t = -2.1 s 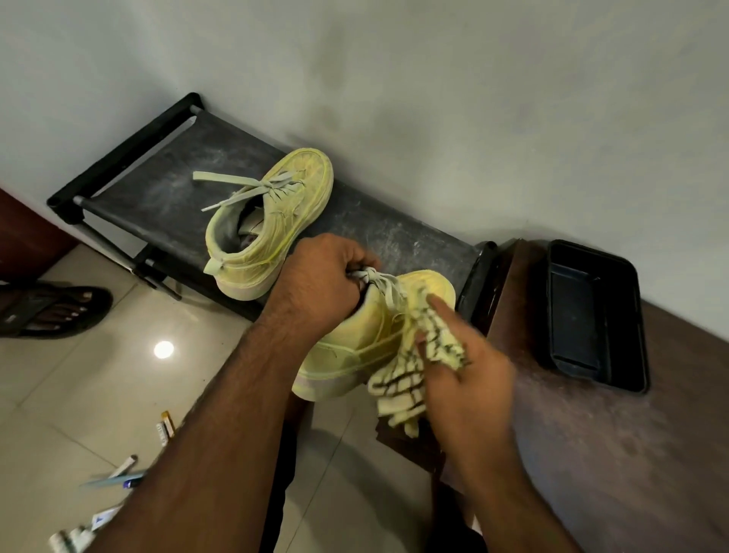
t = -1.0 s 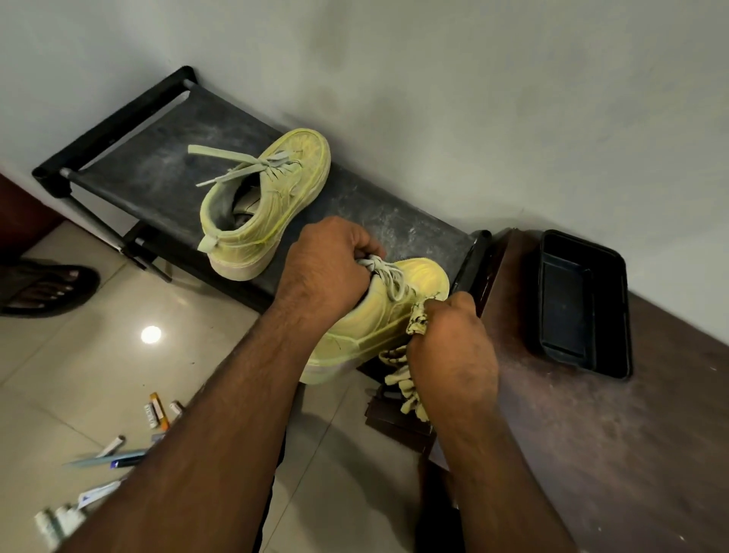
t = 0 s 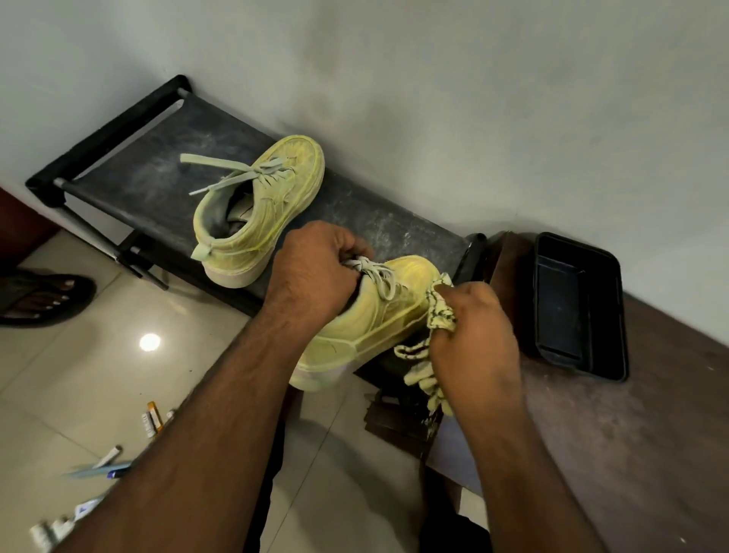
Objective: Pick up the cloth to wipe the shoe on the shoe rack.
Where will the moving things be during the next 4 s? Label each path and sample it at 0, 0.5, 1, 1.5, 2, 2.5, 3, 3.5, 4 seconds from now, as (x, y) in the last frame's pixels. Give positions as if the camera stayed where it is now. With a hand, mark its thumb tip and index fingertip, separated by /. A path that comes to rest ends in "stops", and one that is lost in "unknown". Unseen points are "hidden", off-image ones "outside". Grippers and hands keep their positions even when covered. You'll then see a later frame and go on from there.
yellow checked cloth: (433, 336) (375, 341) (439, 321) (386, 333) (403, 338) (362, 352) (405, 336) (416, 338) (442, 331)
right hand: (447, 325)/(437, 278) (380, 368)/(371, 310) (453, 342)/(432, 281) (388, 368)/(379, 310) (412, 353)/(401, 316) (366, 364)/(357, 327) (413, 339)/(406, 312) (422, 339)/(416, 302) (448, 332)/(446, 271)

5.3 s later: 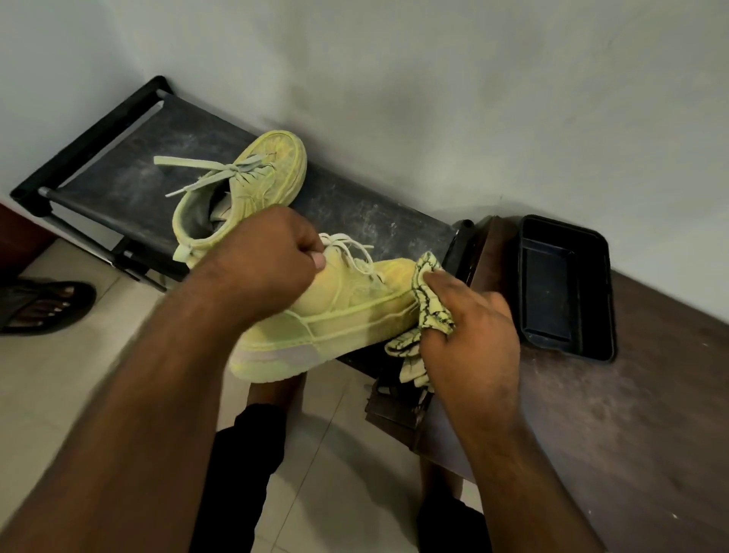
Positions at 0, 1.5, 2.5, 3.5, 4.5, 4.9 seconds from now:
pale yellow sneaker: (336, 310) (324, 306) (335, 305) (339, 297) (384, 306) (337, 330)
yellow checked cloth: (424, 319) (423, 316) (417, 336) (431, 338) (422, 354) (396, 369)
left hand: (323, 255)/(329, 259) (308, 250)/(311, 252) (334, 256)/(333, 258) (329, 255)/(326, 258) (374, 269)/(346, 274) (349, 275)/(331, 275)
right hand: (435, 326)/(428, 266) (409, 364)/(395, 305) (369, 363)/(366, 302) (445, 344)/(424, 290) (424, 374)/(403, 338) (406, 401)/(380, 391)

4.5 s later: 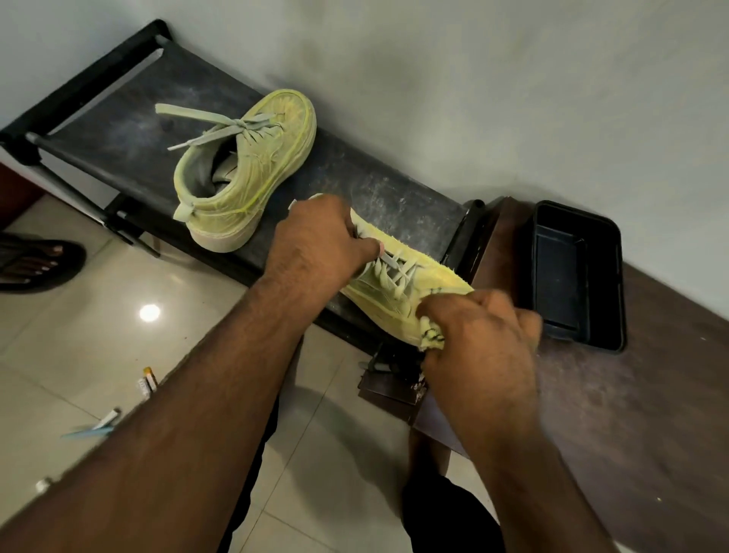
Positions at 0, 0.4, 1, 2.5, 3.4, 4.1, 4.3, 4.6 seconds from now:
pale yellow sneaker: (393, 279) (343, 302) (343, 297) (348, 292) (346, 289) (353, 290) stops
yellow checked cloth: (431, 331) (403, 343) (379, 348) (374, 353) (357, 342) (392, 362) (394, 323) (412, 375)
left hand: (385, 241)/(356, 244) (359, 245)/(340, 244) (361, 247)/(350, 239) (372, 244)/(356, 221) (371, 241)/(355, 223) (372, 241)/(359, 223) (372, 240)/(358, 224) (372, 237)/(353, 220)
right hand: (431, 350)/(412, 313) (412, 376)/(385, 365) (380, 361)/(360, 343) (376, 358)/(347, 338) (361, 346)/(337, 333) (401, 371)/(354, 337) (402, 343)/(364, 303) (409, 371)/(355, 344)

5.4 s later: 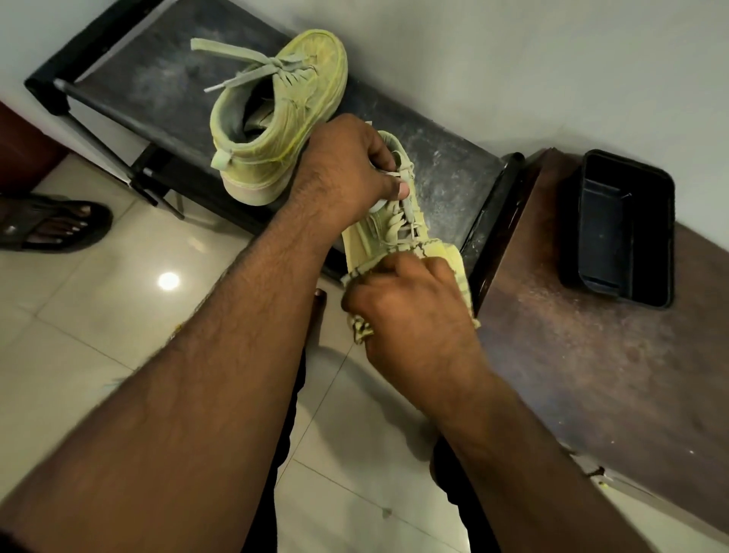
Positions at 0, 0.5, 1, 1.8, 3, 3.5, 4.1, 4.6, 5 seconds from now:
pale yellow sneaker: (390, 234) (395, 240) (396, 239) (383, 223) (404, 236) (408, 238) (419, 243) (430, 245) (426, 244)
yellow checked cloth: (421, 268) (485, 335) (414, 375) (396, 282) (467, 313) (539, 311) (464, 285) (471, 328) (445, 307)
left hand: (413, 188)/(396, 171) (414, 186)/(395, 169) (420, 186)/(399, 167) (408, 187)/(393, 172) (404, 180)/(388, 173) (402, 191)/(368, 178) (414, 205)/(387, 187) (424, 205)/(397, 189) (420, 211)/(403, 193)
right hand: (377, 336)/(349, 319) (491, 313)/(491, 266) (421, 354)/(421, 351) (399, 316)/(389, 285) (487, 355)/(465, 349) (553, 294)/(561, 262) (444, 296)/(467, 239) (427, 365)/(432, 307) (424, 353)/(421, 302)

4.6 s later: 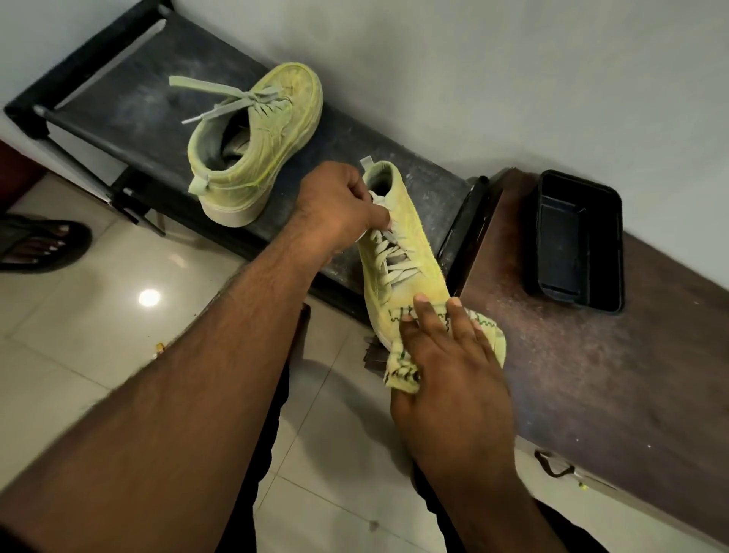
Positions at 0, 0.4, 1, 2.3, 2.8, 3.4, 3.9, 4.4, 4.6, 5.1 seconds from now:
pale yellow sneaker: (401, 260) (398, 259) (397, 267) (362, 258) (379, 257) (380, 272) (378, 270) (370, 262) (376, 256) (391, 250)
yellow checked cloth: (439, 336) (416, 318) (434, 297) (385, 380) (399, 320) (389, 336) (410, 365) (423, 275) (440, 255) (426, 278)
left hand: (395, 223)/(369, 208) (391, 229)/(374, 212) (393, 227)/(376, 210) (331, 216)/(332, 214) (343, 232)/(356, 219) (350, 223)/(369, 221) (343, 224)/(362, 224) (351, 216)/(370, 212) (350, 207)/(369, 200) (385, 195)/(399, 180)
right hand: (399, 373)/(403, 318) (398, 361)/(394, 313) (430, 311)/(425, 268) (359, 367)/(349, 337) (389, 327)/(381, 288) (374, 326)/(371, 288) (377, 329)/(382, 327) (403, 296)/(387, 276) (435, 263)/(420, 239) (432, 291)/(405, 261)

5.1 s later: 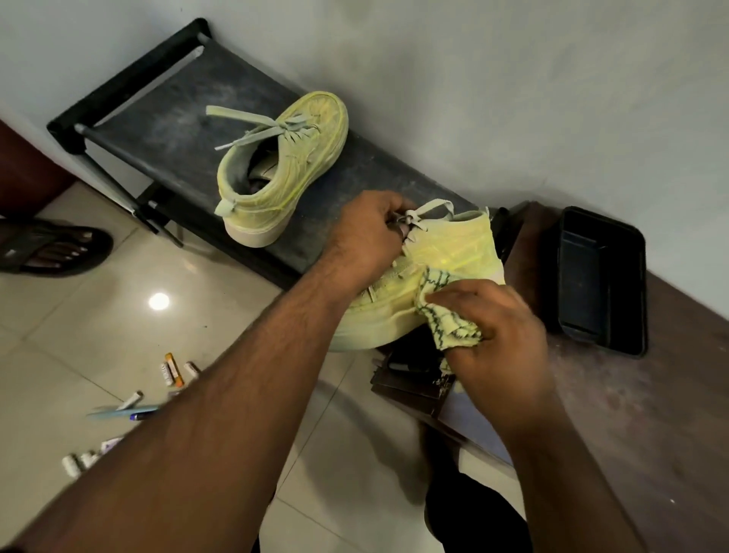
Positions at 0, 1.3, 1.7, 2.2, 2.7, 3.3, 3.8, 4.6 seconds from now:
pale yellow sneaker: (410, 279) (409, 298) (408, 286) stops
yellow checked cloth: (447, 314) (446, 291) (423, 318) (422, 333) (410, 341) (470, 308) (446, 296) (454, 290)
left hand: (407, 224)/(422, 211) (417, 267)/(412, 246) (409, 262)/(403, 256) (411, 258)/(401, 249) (404, 248)/(394, 244) (404, 251)/(398, 254) (411, 246)/(411, 246) (407, 252)/(407, 254)
right hand: (452, 327)/(425, 295) (458, 299)/(435, 266) (421, 323)/(405, 287) (413, 334)/(388, 313) (414, 343)/(383, 315) (481, 316)/(452, 278) (443, 300)/(441, 269) (459, 309)/(449, 269)

